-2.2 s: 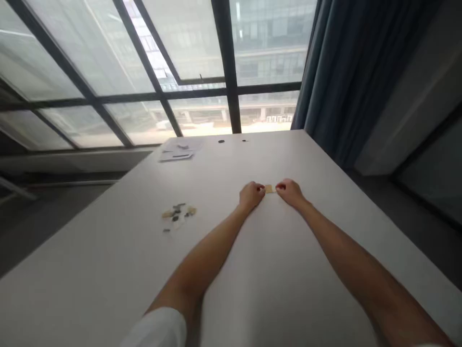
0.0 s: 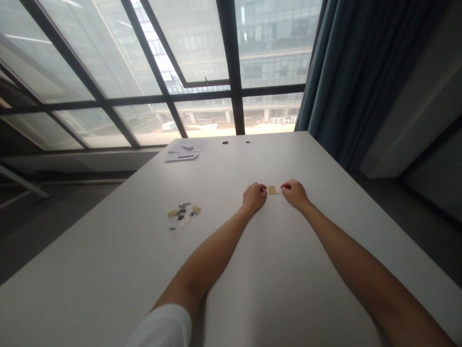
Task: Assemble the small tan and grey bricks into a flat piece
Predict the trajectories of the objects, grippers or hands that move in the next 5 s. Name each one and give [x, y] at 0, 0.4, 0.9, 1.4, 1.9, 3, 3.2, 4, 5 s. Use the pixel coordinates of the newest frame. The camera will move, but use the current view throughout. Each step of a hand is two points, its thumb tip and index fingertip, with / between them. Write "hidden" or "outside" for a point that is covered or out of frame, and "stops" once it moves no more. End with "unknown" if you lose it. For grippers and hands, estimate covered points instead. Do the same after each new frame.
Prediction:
left hand: [264, 190]/[267, 189] [264, 190]/[267, 189] [264, 190]/[266, 190] [264, 190]/[266, 189] [264, 190]/[266, 190] [263, 190]/[266, 189] [262, 188]/[264, 187] [223, 196]/[225, 195] [186, 205]/[187, 204]
right hand: [283, 188]/[281, 188] [283, 188]/[281, 189] [283, 188]/[281, 188] [283, 188]/[281, 188] [283, 188]/[281, 189] [284, 187]/[281, 187] [284, 185]/[282, 185] [246, 216]/[240, 217] [248, 216]/[242, 217]

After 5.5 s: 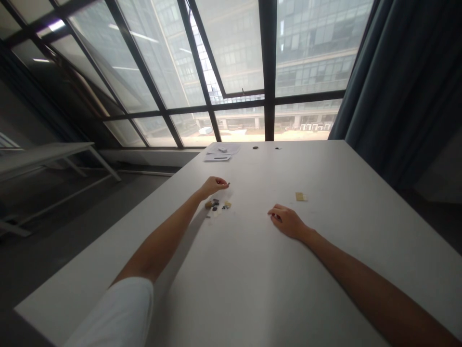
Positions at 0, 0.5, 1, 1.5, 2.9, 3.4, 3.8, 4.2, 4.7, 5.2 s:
thin grey brick: [228, 184] [278, 193] [284, 197] stops
left hand: [229, 186]/[226, 186] [282, 196]/[278, 199] [285, 197]/[283, 200] [282, 201]/[283, 190] [283, 204]/[287, 194] stops
right hand: [273, 216]/[268, 217] [283, 202]/[283, 191] [286, 202]/[284, 195] stops

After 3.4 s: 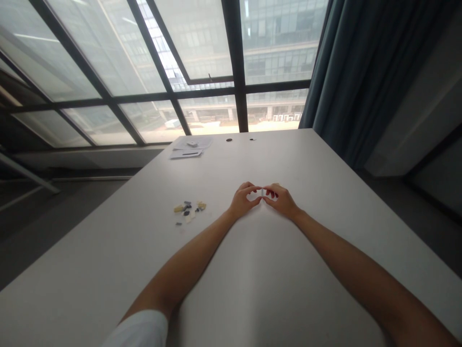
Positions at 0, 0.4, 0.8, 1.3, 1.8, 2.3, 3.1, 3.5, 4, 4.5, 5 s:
thin grey brick: [262, 193] [262, 193] [261, 193] [262, 193] [262, 193] [262, 193] [262, 192] [262, 192] [262, 192] [262, 192] [270, 180]
right hand: [265, 197]/[262, 191] [265, 197]/[262, 191] [265, 197]/[262, 191] [265, 197]/[262, 191] [265, 197]/[262, 191] [265, 197]/[262, 191] [265, 197]/[262, 191] [265, 197]/[262, 191] [265, 197]/[262, 190] [265, 197]/[262, 190] [271, 184]/[271, 178]

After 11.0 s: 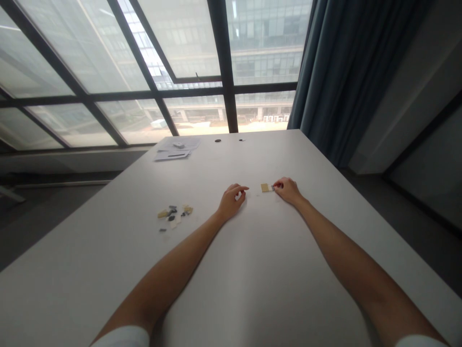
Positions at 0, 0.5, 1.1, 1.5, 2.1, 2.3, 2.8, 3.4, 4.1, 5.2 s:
right hand: [275, 187]/[273, 187] [276, 187]/[274, 187] [275, 187]/[273, 187] [276, 187]/[274, 187] [272, 177]/[268, 177] [256, 194]/[256, 198] [249, 211]/[254, 214] stops

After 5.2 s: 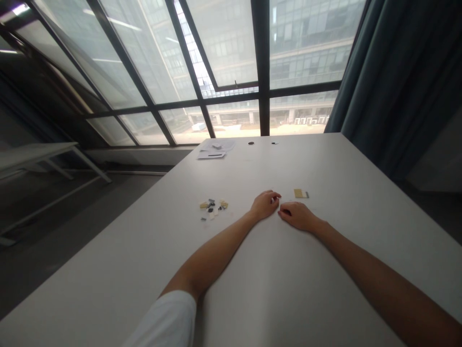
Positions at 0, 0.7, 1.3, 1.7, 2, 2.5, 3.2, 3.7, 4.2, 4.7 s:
wider grey brick: [212, 200] [212, 200] [212, 200] [212, 200] [211, 201] [210, 195] [281, 192] [288, 194] stops
left hand: [277, 200]/[281, 198] [278, 200]/[282, 198] [261, 188]/[261, 188] [215, 192]/[216, 192] [211, 199]/[213, 198] [213, 195]/[210, 195] [282, 191]/[280, 193] [285, 191]/[285, 194] [285, 200]/[287, 191] [284, 201]/[287, 192]
right hand: [281, 212]/[286, 217] [281, 212]/[287, 217] [280, 212]/[286, 218] [280, 212]/[286, 217] [281, 211]/[287, 217] [280, 211]/[286, 217] [284, 201]/[285, 188] [288, 199]/[288, 192] [288, 199]/[287, 195] [287, 199]/[287, 196]

